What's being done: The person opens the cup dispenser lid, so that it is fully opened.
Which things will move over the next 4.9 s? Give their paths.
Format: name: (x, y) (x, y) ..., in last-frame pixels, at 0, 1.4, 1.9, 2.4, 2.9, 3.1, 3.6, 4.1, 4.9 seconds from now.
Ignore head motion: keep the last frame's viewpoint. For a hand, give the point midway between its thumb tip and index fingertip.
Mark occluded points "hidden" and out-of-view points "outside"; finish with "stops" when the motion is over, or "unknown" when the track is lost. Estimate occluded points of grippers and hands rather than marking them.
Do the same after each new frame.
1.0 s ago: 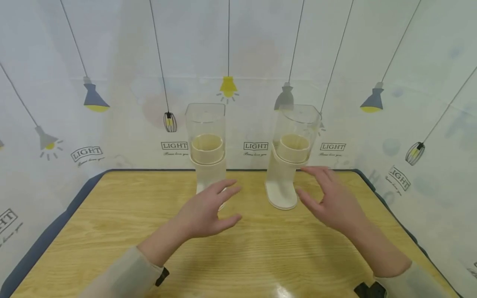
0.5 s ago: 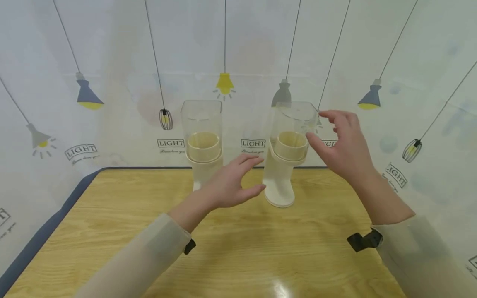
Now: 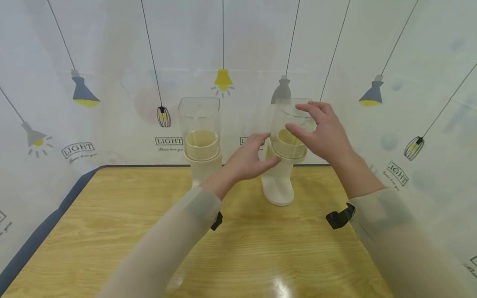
clear plastic dispenser lid: (291, 127) (295, 128) (295, 128) (296, 127) (297, 128) (296, 127) (299, 127) stops
left hand: (274, 146) (284, 143) (286, 146) (288, 145) stops
right hand: (291, 119) (296, 123) (297, 124) (294, 122) (296, 120) (296, 120) (296, 118) (298, 114) (299, 113)

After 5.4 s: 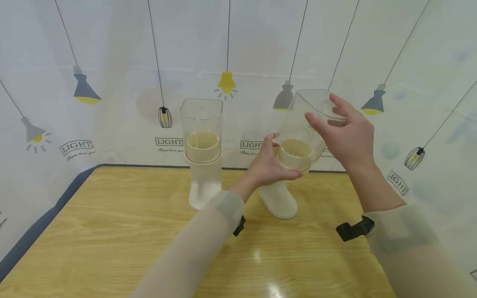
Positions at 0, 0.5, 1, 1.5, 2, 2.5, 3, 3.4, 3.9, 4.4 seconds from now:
clear plastic dispenser lid: (309, 123) (347, 112) (371, 131) (373, 160) (346, 181) (346, 180) stops
left hand: (288, 153) (283, 154) (285, 156) (283, 154) (283, 152) (284, 152) (283, 152) (283, 152) (282, 151) (278, 154)
right hand: (316, 107) (349, 101) (373, 115) (369, 145) (349, 167) (351, 167) (348, 163) (348, 162) (352, 161) (349, 156)

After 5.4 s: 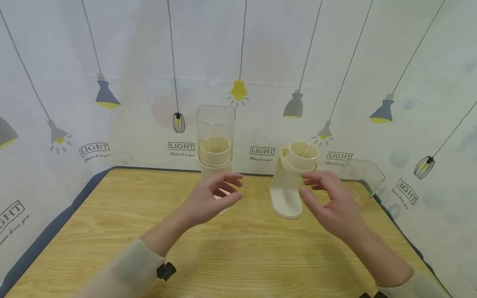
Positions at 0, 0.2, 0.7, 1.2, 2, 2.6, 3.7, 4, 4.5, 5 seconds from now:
left hand: (243, 186) (227, 180) (200, 156) (205, 139) (216, 147) (217, 153) (222, 156) stops
right hand: (299, 183) (286, 176) (254, 150) (229, 128) (223, 130) (224, 131) (222, 132) (222, 131) stops

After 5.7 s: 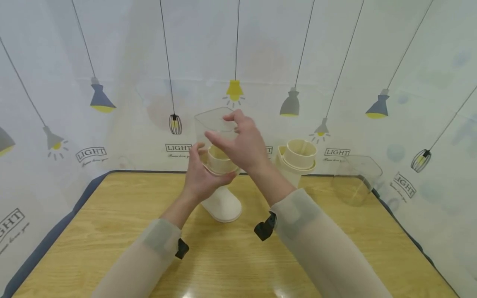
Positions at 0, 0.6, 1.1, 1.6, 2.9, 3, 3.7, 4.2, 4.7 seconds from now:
clear plastic dispenser lid: (217, 136) (221, 136) (222, 132) (234, 116) (328, 139) (336, 144) (375, 196) (380, 211) (378, 209)
left hand: (221, 158) (221, 157) (221, 156) (215, 155) stops
right hand: (218, 127) (222, 125) (224, 122) (239, 111) (333, 134) (339, 138) (367, 173) (381, 188) (383, 192)

